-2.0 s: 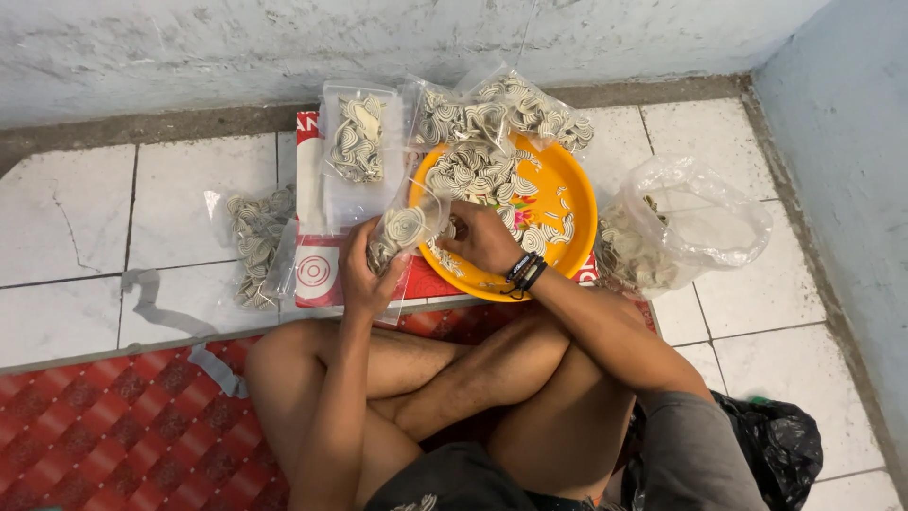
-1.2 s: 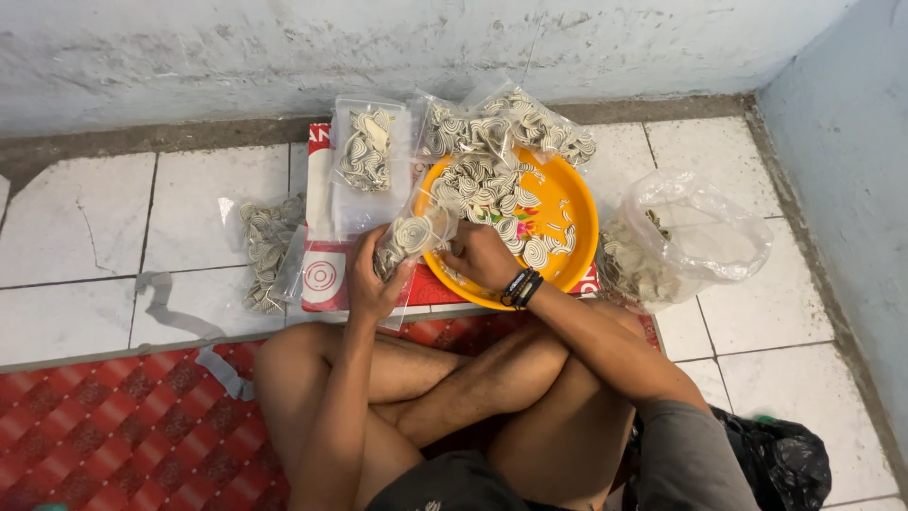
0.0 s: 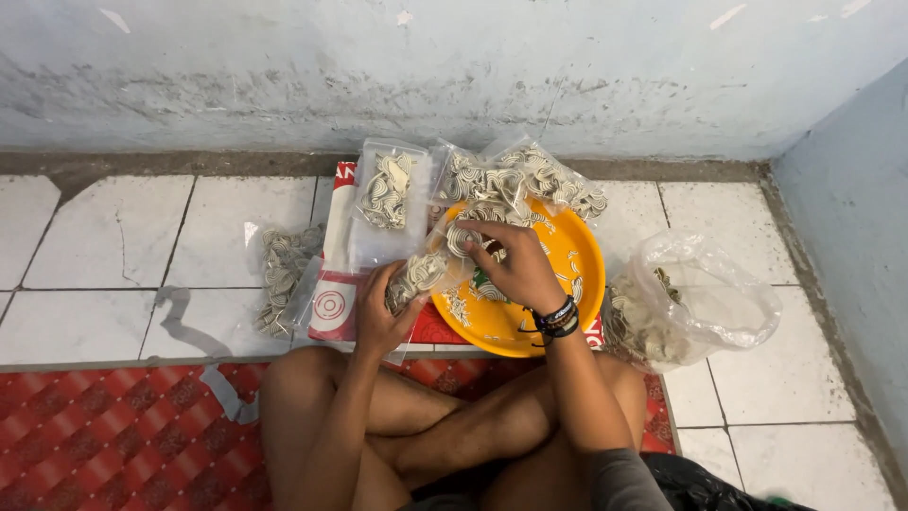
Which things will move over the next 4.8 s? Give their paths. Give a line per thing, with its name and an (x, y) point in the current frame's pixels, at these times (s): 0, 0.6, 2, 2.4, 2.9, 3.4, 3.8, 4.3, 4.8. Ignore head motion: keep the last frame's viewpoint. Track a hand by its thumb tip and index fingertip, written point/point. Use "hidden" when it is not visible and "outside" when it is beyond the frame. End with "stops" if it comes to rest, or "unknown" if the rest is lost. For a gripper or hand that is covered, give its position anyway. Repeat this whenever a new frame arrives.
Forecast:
small clear plastic bag of spiral crackers: (423, 271) (419, 262) (403, 275) (412, 276) (416, 276) stops
right hand: (470, 244)/(460, 221) (515, 231)/(518, 220) (487, 270)/(480, 251) (498, 261)/(490, 237) (498, 243)/(494, 212) (482, 240)/(488, 213) (489, 232)/(490, 217) (470, 282)/(471, 250) (476, 271)/(472, 268)

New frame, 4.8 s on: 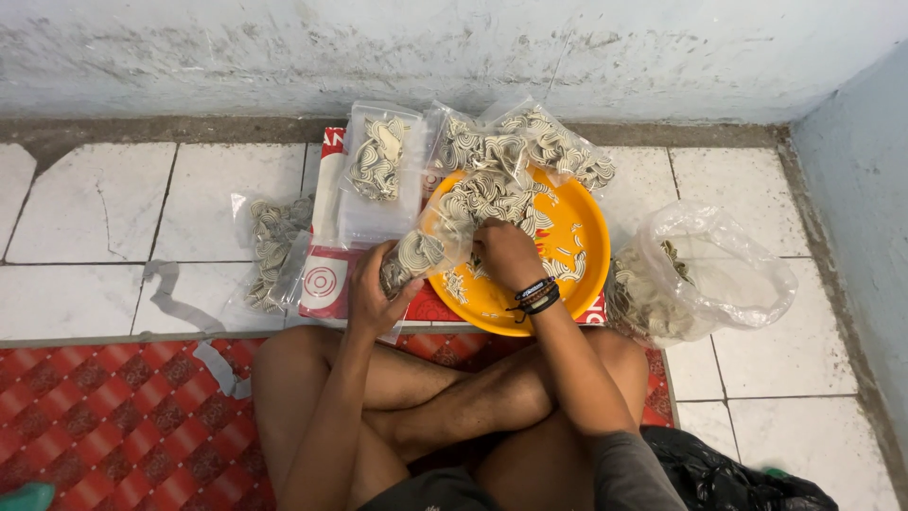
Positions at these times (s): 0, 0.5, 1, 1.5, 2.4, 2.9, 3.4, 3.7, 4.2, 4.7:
right hand: (479, 249)/(475, 245) (479, 226)/(479, 213) (491, 208)/(482, 199) (465, 268)/(469, 253) (450, 282)/(457, 268) (454, 280)/(448, 257) (440, 281)/(446, 264) (457, 264)/(461, 258) (456, 292)/(453, 255) (449, 281)/(457, 264)

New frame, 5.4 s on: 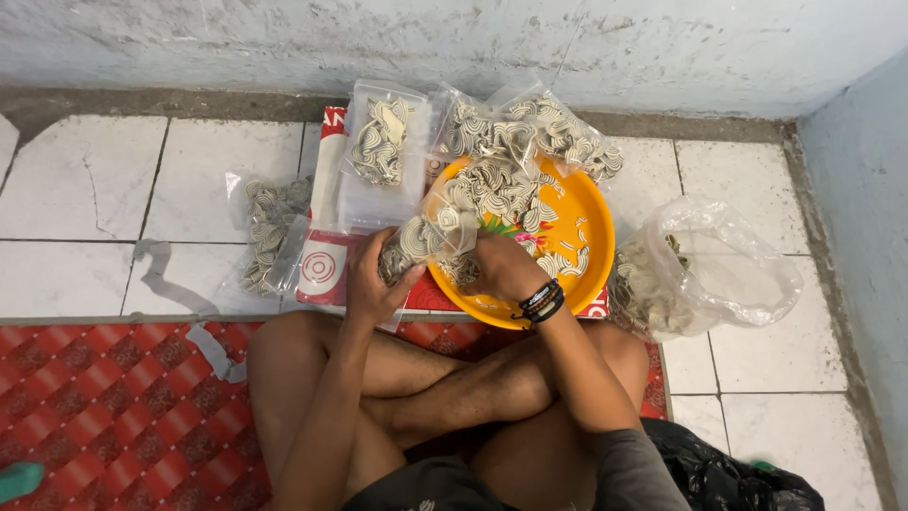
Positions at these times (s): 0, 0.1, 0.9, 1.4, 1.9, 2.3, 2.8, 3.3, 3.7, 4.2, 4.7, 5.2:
small clear plastic bag of spiral crackers: (424, 237) (425, 237) (426, 237) (425, 237) (430, 239) (429, 241) (429, 240) (430, 240) (431, 243) (427, 244) (425, 249) (422, 256)
left hand: (424, 270)/(401, 234) (425, 269)/(401, 233) (425, 270)/(402, 234) (424, 270)/(401, 234) (429, 275)/(407, 234) (431, 276)/(408, 234) (431, 274)/(408, 233) (433, 278)/(409, 235) (433, 279)/(409, 236) (433, 278)/(408, 236) (435, 282)/(411, 238) (437, 292)/(413, 240)
right hand: (463, 288)/(463, 249) (462, 286)/(460, 247) (471, 293)/(468, 267) (465, 283)/(466, 276) (495, 225)/(495, 214) (478, 208)/(482, 196) (491, 218)/(469, 201) (490, 225)/(469, 211) (488, 224)/(471, 210) (488, 224)/(474, 227) (464, 234)/(455, 259) (438, 251)/(462, 285)

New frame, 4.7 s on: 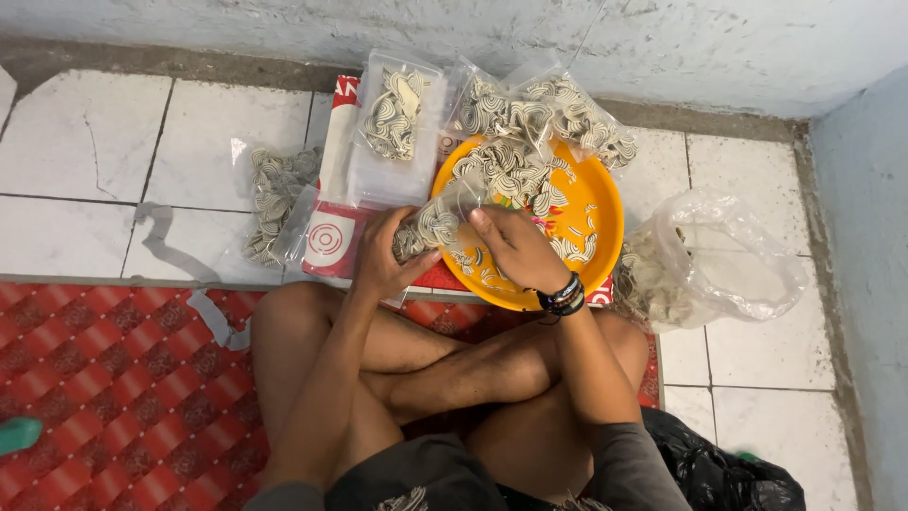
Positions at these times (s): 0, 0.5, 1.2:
right hand: (480, 209)/(467, 235) (453, 225)/(473, 261) (495, 206)/(456, 215)

